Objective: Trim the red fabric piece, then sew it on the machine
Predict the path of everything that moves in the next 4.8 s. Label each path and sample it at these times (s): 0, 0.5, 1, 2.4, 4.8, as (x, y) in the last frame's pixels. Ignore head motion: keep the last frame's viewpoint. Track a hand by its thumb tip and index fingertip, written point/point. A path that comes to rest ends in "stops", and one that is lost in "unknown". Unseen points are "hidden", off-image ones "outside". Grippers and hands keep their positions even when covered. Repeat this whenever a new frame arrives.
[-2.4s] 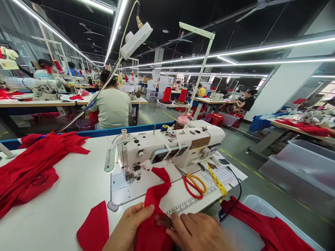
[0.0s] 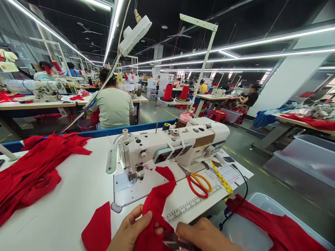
red fabric garment piece: (154, 222) (156, 226) (154, 226) (157, 226) (116, 214)
small metal thread snips: hidden (178, 246) (178, 250) (177, 245) (172, 175)
left hand: (155, 208)/(155, 209) (158, 211)/(156, 209) (158, 208)/(157, 208) (160, 212)/(158, 211) outside/(126, 226)

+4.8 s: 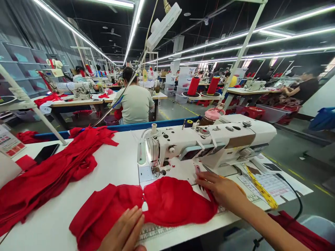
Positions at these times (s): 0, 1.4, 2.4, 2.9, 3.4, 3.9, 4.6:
red fabric garment piece: (144, 204) (147, 195) (146, 198) (147, 199) (144, 197) (147, 195) (148, 195)
left hand: (148, 244)/(154, 216) (138, 202)/(149, 192) (143, 209)/(143, 186) (141, 209)/(143, 185) (136, 201)/(142, 196) (141, 207)/(148, 202) (145, 203)/(145, 182)
right hand: (212, 185)/(196, 183) (152, 203)/(151, 190) (152, 219)/(152, 189) (153, 219)/(151, 189) (160, 201)/(151, 199) (157, 198)/(150, 191) (155, 213)/(153, 185)

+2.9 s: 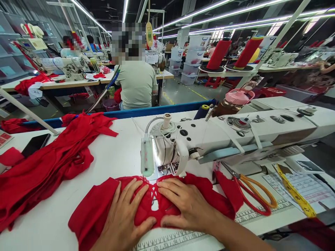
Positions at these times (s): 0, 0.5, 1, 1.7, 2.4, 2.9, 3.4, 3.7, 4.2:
left hand: (147, 211)/(148, 185) (140, 209)/(147, 203) (147, 216)/(154, 208) (151, 205)/(150, 182) (148, 207)/(158, 198) (148, 204)/(151, 196) (143, 202)/(154, 201) (144, 204)/(154, 205) (141, 203)/(151, 204)
right hand: (160, 226)/(158, 190) (169, 206)/(158, 203) (166, 203)/(157, 193) (163, 219)/(160, 185) (163, 219)/(161, 186) (163, 217)/(157, 191) (163, 213)/(156, 199) (165, 215)/(157, 184) (166, 216)/(160, 184)

